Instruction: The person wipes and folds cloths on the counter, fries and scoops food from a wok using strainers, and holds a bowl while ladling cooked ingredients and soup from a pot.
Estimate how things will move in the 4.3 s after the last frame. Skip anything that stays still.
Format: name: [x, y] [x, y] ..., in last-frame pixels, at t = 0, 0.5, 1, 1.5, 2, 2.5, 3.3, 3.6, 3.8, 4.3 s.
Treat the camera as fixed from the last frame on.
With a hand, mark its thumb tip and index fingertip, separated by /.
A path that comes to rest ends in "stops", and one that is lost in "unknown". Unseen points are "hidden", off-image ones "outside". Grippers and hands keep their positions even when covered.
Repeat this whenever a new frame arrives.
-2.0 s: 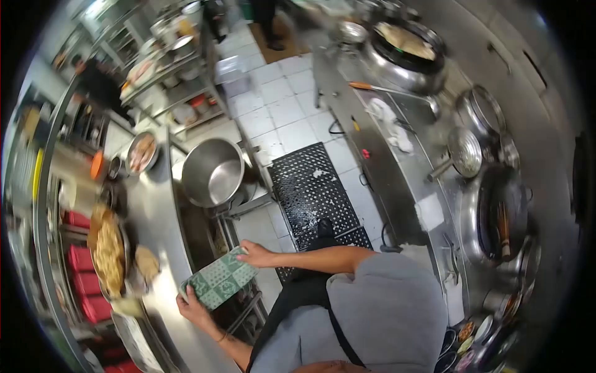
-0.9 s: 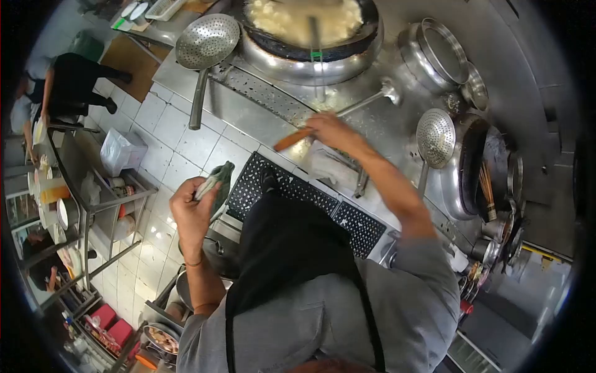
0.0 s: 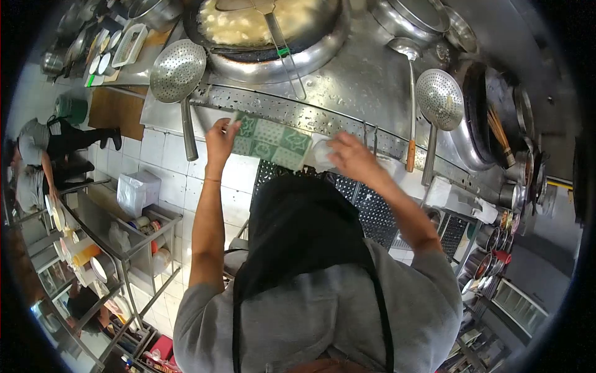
rolled white rag: [325, 156] [329, 155] [332, 156] [330, 156] [332, 159] [326, 161] [337, 159] stops
metal tongs: [370, 143] [370, 143] [370, 143] [370, 143] [370, 143] [370, 143] [370, 143] [374, 132] [353, 135] [298, 144]
left hand: [238, 123]/[230, 120] [297, 159]/[303, 142] [308, 155]/[314, 138] [299, 151]/[304, 133] [298, 150]/[303, 130] [297, 149]/[303, 130] [267, 157]/[260, 145] [378, 149]/[366, 142] [366, 147]/[359, 141] [304, 162]/[288, 149]
right hand: [336, 157]/[332, 144] [319, 167]/[332, 145] [322, 167]/[336, 148] [319, 164]/[333, 148] [318, 166]/[331, 147] [312, 167]/[325, 149] [341, 149]/[341, 132] [404, 134]/[402, 128] [405, 144]/[403, 139] [383, 156]/[380, 152]

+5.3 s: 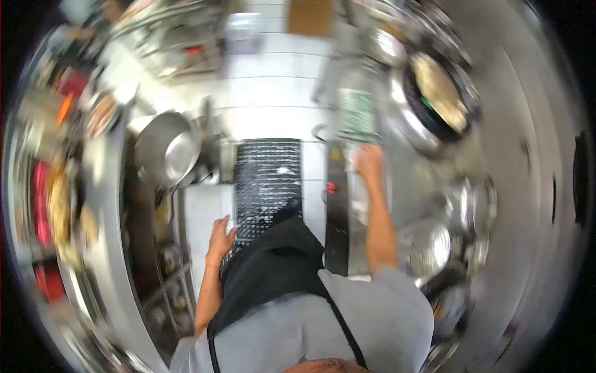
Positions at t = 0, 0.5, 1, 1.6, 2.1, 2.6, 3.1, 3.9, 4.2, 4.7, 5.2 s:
stained white towel: hidden [141, 368] [141, 368] [143, 367] [149, 363] [148, 356] [130, 364] [142, 352] [160, 348] [138, 351] [142, 348]
left hand: [234, 230]/[228, 217] [177, 297]/[171, 295] [142, 358]/[140, 363] [148, 356]/[146, 355] [140, 354]/[144, 352] [143, 364]/[146, 363] outside [147, 351]/[146, 343] [156, 348]/[155, 342] [145, 343]/[141, 335] [152, 352]/[148, 347]
right hand: [360, 153]/[363, 150] [253, 206]/[254, 189] [256, 228]/[252, 216] [218, 254]/[215, 249] [167, 332]/[151, 319] [158, 322]/[153, 322] [118, 325]/[110, 309] [145, 349]/[126, 339] [158, 336]/[153, 333] [137, 342]/[137, 342] [129, 322]/[132, 322]

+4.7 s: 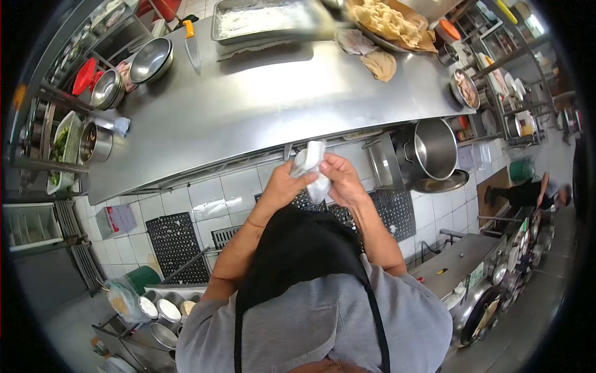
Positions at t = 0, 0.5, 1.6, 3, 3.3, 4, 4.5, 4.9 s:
stained white towel: [312, 170] [284, 161] [284, 103] [309, 140] [292, 111] [287, 102] [284, 70] [283, 96]
left hand: [314, 176]/[309, 161] [247, 166]/[251, 156] [263, 109]/[260, 95] [284, 215]/[280, 201] [243, 165]/[244, 158] [244, 89]/[244, 86] [220, 89]/[217, 86] [220, 76]/[217, 73]
right hand: [320, 164]/[309, 160] [331, 142]/[325, 144] [344, 68]/[351, 62] [366, 187]/[366, 177] [360, 139]/[359, 135] [321, 78]/[324, 72] [354, 65]/[356, 58] [350, 62]/[336, 45]

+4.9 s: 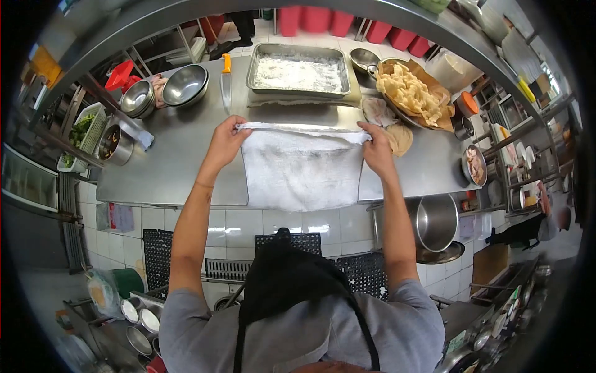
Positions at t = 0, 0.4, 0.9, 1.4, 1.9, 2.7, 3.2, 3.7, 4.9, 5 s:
stained white towel: [304, 166] [298, 160] [299, 169] [298, 171] [299, 170] [299, 159] [256, 185] [245, 186] [233, 190] [231, 191]
left hand: [250, 131]/[248, 126] [259, 134]/[258, 130] [256, 150]/[256, 152] [257, 159]/[252, 157] [257, 161]/[251, 157] [259, 146]/[252, 145] [230, 209]/[229, 207] [238, 214]/[247, 212] [229, 201]/[230, 200] [229, 204]/[226, 199]
right hand: [370, 141]/[360, 122] [338, 135]/[341, 133] [341, 151]/[340, 150] [338, 159]/[342, 152] [340, 163]/[346, 153] [340, 151]/[343, 150] [279, 142]/[285, 135] [218, 152]/[231, 148] [238, 202]/[229, 193] [245, 204]/[239, 195]

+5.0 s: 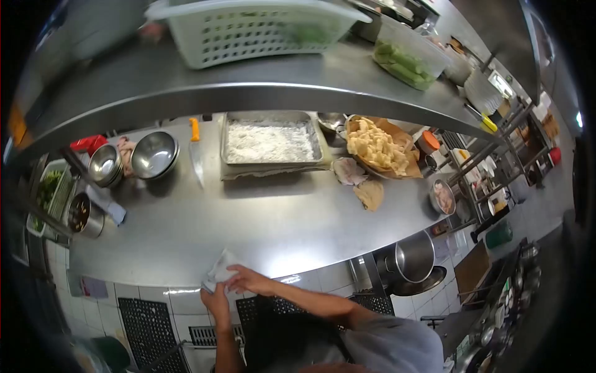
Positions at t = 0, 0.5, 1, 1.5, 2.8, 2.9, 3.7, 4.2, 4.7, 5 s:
stained white towel: [220, 270] [306, 294] [386, 357] outside hidden hidden hidden hidden hidden hidden
small light blue cloth: [116, 214] [116, 214] [116, 214] [116, 214] [116, 214] [117, 210] [268, 324] [353, 352] [359, 348] [353, 322]
left hand: [220, 284]/[215, 279] [296, 295]/[300, 282] [394, 359]/[389, 355] outside [129, 218]/[123, 211] [121, 216]/[115, 211] [267, 318]/[273, 304] [349, 353]/[353, 344] [365, 337]/[371, 338] [348, 305]/[364, 304]
right hand: [237, 282]/[228, 273] [327, 301]/[316, 294] [394, 371]/[386, 366] outside [325, 337]/[324, 334] [314, 338]/[314, 335] [273, 325]/[272, 310] [362, 346]/[358, 343] [359, 346]/[359, 340] [365, 332]/[363, 332]

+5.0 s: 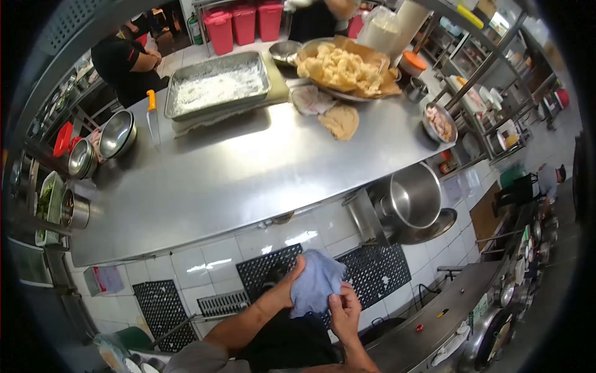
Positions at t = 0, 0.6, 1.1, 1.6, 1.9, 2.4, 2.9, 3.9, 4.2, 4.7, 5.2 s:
small light blue cloth: [316, 283] [340, 286] [378, 301] [420, 345] outside outside outside hidden hidden hidden hidden
left hand: [299, 260]/[328, 259] [349, 292]/[349, 278] [386, 299]/[389, 284] [425, 339]/[428, 339] outside outside [416, 303]/[405, 300] [428, 256]/[418, 254] [438, 255]/[428, 264] [451, 173]/[445, 177] [467, 70]/[463, 72]
right hand: [334, 297]/[333, 296] [360, 291]/[348, 284] [388, 301]/[391, 298] [421, 355]/[423, 357] outside outside [396, 362]/[393, 355] [492, 255]/[489, 254] [499, 237]/[497, 234] [476, 253]/[473, 255] [474, 239]/[472, 243]

